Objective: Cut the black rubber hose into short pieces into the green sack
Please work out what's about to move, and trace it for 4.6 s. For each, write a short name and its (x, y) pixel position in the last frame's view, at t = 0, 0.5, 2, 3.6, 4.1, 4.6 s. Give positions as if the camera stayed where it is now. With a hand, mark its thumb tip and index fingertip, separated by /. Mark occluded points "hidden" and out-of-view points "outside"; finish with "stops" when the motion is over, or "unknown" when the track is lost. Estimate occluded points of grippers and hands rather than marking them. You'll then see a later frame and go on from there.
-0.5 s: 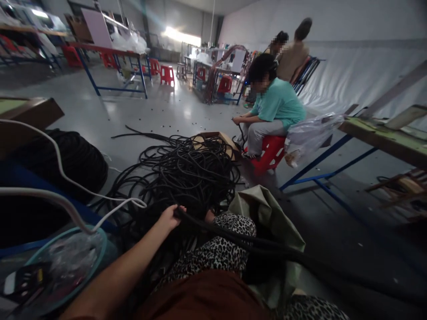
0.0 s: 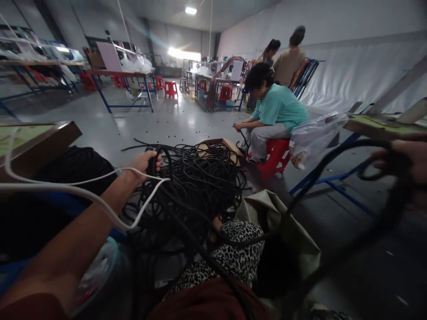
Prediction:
black rubber hose: (183, 218) (151, 176) (189, 228) hidden (190, 198) (183, 233)
black-handled scissors: hidden (226, 180) hidden hidden (256, 219) (244, 206)
left hand: (157, 154)/(159, 153) (121, 80)/(130, 77) (168, 251)/(170, 243) unknown

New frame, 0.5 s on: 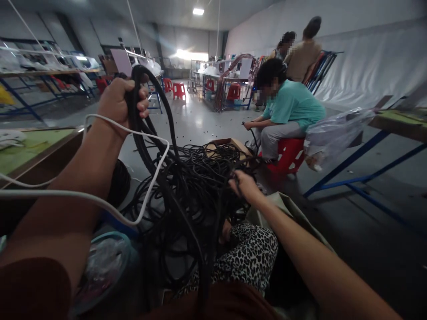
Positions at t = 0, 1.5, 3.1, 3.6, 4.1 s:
black rubber hose: (163, 178) (199, 229) hidden (201, 201) (194, 235)
black-handled scissors: (237, 182) hidden hidden (272, 226) (256, 209)
left hand: (135, 84)/(144, 80) (179, 252)/(181, 244) unknown

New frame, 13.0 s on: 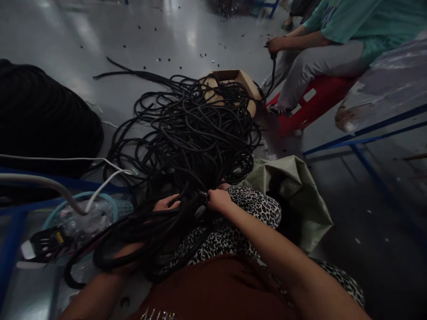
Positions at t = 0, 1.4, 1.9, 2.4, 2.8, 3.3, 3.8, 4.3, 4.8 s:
black rubber hose: (170, 218) (165, 216) (162, 214) (154, 220) (155, 155) (291, 198) (299, 216) (283, 210) (282, 226)
black-handled scissors: (206, 196) (190, 174) (188, 175) (210, 183) (239, 184) (339, 258) (325, 262) (302, 249) (286, 254)
left hand: (182, 204)/(184, 198) (180, 200)/(185, 194) (163, 197)/(169, 190) (157, 224)/(155, 224) (151, 144)/(151, 144) (282, 202)/(283, 194) (297, 220)/(295, 212) (283, 213)/(281, 206) (285, 239)/(284, 230)
right hand: (210, 199)/(210, 198) (197, 176)/(196, 172) (194, 178)/(194, 177) (212, 189)/(215, 187) (236, 188)/(237, 186) (336, 249)/(320, 244) (322, 260)/(313, 252) (299, 247)/(296, 244) (283, 240)/(278, 244)

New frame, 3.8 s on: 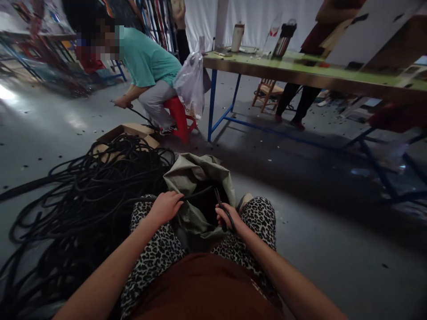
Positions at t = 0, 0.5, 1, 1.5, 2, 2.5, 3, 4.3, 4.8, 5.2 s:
black rubber hose: (185, 197) (175, 204) (187, 213) (177, 208) (177, 203) (167, 208) (157, 215) (174, 207) (178, 207) (181, 206)
black-handled scissors: (221, 207) (218, 210) (218, 223) (219, 218) (226, 215) (211, 212) hidden (210, 216) stops
left hand: (182, 202)/(184, 197) (172, 207)/(176, 202) (193, 219)/(193, 213) (198, 208)/(197, 207) (199, 205)/(198, 203) (186, 205)/(187, 205) (179, 212)/(182, 209) (198, 206)/(199, 201) (202, 209)/(204, 203) (203, 209)/(205, 204)
right hand: (215, 209)/(216, 208) (214, 211)/(215, 211) (208, 217)/(211, 222) (213, 216)/(214, 222) (222, 211)/(222, 222) (213, 221)/(216, 216) unknown

